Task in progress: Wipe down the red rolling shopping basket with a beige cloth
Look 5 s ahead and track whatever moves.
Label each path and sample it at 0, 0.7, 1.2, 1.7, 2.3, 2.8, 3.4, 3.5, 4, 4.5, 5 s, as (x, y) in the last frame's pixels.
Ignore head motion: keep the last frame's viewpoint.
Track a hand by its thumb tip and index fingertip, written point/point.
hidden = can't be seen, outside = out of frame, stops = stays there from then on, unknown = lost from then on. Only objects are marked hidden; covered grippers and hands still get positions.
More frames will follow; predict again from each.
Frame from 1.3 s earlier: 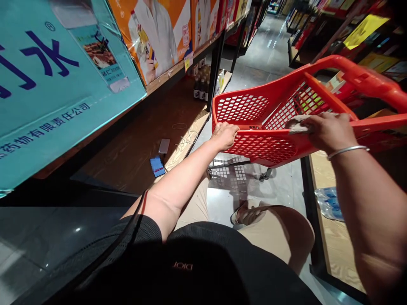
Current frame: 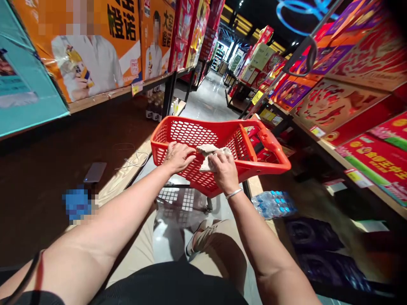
red rolling shopping basket: (207, 154) (209, 155) (208, 151) (209, 153) (205, 150) (203, 149) (202, 151) (202, 152) (199, 151) (202, 147) (197, 150)
beige cloth: (210, 157) (231, 159) (211, 178) (209, 190) (205, 195) (207, 174) (218, 156) (217, 159) (268, 169) (250, 163) (255, 166)
left hand: (194, 157)/(196, 154) (208, 157)/(209, 157) (206, 157)/(207, 156) (205, 157)/(204, 156) (202, 152)/(200, 153) (200, 152)/(199, 152) (213, 164)/(215, 162) (213, 163)/(215, 159) (217, 160)/(214, 158) (227, 172)/(225, 160) (233, 176)/(230, 162)
right hand: (218, 166)/(209, 157) (232, 169)/(227, 161) (214, 189)/(210, 184) (213, 199)/(208, 189) (211, 204)/(207, 193) (211, 184)/(208, 173) (224, 166)/(218, 151) (227, 166)/(222, 163) (279, 175)/(270, 170) (256, 172)/(249, 166) (262, 176)/(258, 173)

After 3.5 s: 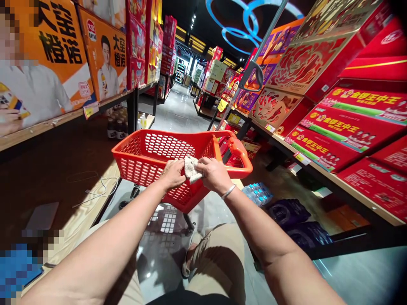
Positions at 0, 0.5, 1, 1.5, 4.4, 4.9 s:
red rolling shopping basket: (177, 164) (174, 165) (174, 161) (170, 164) (159, 163) (163, 161)
beige cloth: (192, 169) (236, 167) (220, 167) (224, 168) hidden (193, 164)
left hand: (189, 173)/(191, 169) (193, 170)/(189, 168) (202, 179)/(199, 168) (208, 181)/(204, 169) (201, 192)/(202, 183) (201, 189)/(195, 177)
right hand: (202, 173)/(197, 171) (245, 171)/(238, 168) (226, 173)/(219, 168) (231, 176)/(227, 173) unknown

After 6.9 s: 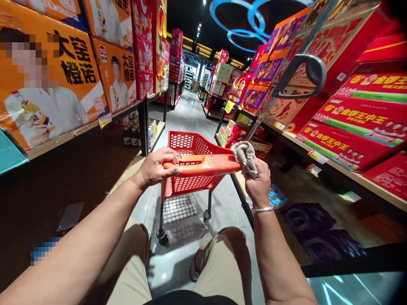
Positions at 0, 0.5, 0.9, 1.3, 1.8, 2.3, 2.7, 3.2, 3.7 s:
red rolling shopping basket: (194, 165) (194, 162) (190, 162) (189, 163) (191, 161) (188, 163) (188, 164) (190, 165) (180, 168)
beige cloth: (245, 158) (233, 157) (216, 158) (238, 160) (235, 161) (235, 157) (229, 168) (248, 177) (223, 185)
left hand: (183, 168)/(174, 169) (199, 171)/(191, 160) (193, 168)/(185, 162) (185, 165)/(181, 156) (190, 160)/(181, 151) (193, 166)/(180, 149) (190, 168)/(180, 150) (185, 171)/(183, 149) (158, 184)/(151, 169)
right hand: (245, 169)/(245, 160) (244, 167)/(236, 161) (226, 170)/(216, 157) (244, 169)/(238, 161) (238, 165)/(235, 165) (241, 161)/(239, 163) (225, 181)/(231, 172) (231, 180)/(244, 178) (213, 186)/(222, 183)

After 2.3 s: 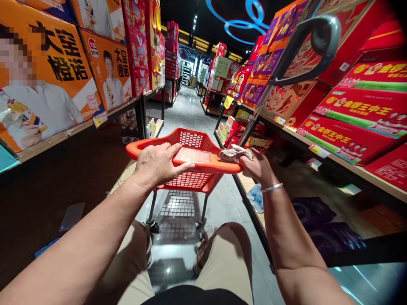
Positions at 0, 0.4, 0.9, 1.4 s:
red rolling shopping basket: (188, 161) (187, 162) (189, 163) (179, 166)
beige cloth: (235, 154) (230, 165) (249, 174) (224, 182)
left hand: (192, 164)/(179, 147) (189, 166)/(179, 147) (185, 170)/(181, 147) (158, 183)/(150, 168)
right hand: (241, 158)/(240, 160) (226, 179)/(232, 169) (231, 177)/(245, 175) (214, 184)/(223, 181)

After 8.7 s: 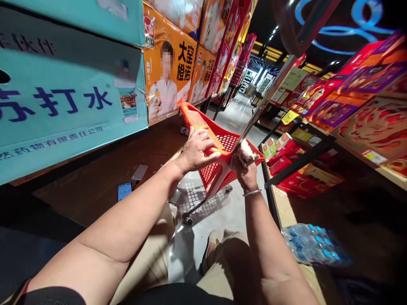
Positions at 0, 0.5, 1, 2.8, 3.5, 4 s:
red rolling shopping basket: (219, 154) (215, 155) (225, 159) (229, 163) stops
beige cloth: (247, 152) (240, 150) (259, 74) outside outside (243, 135)
left hand: (220, 155)/(215, 152) (211, 150)/(209, 152) (229, 153)/(229, 156) (229, 154)/(227, 150) (229, 155)/(222, 159) (227, 163)/(223, 160)
right hand: (232, 157)/(237, 148) (227, 155)/(233, 152) (267, 76)/(280, 61) unknown

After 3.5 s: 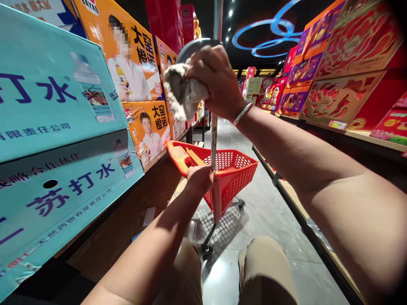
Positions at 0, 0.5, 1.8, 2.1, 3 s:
beige cloth: (183, 91) (216, 154) (216, 170) (230, 174) (241, 177)
left hand: (215, 171)/(212, 176) (216, 178)/(212, 177) (206, 175)/(198, 171) (203, 179)/(194, 170) (197, 178)/(191, 171)
right hand: (189, 81)/(185, 82) (217, 153)/(215, 145) (218, 176)/(219, 173) (231, 185)/(229, 175) (243, 184)/(241, 180)

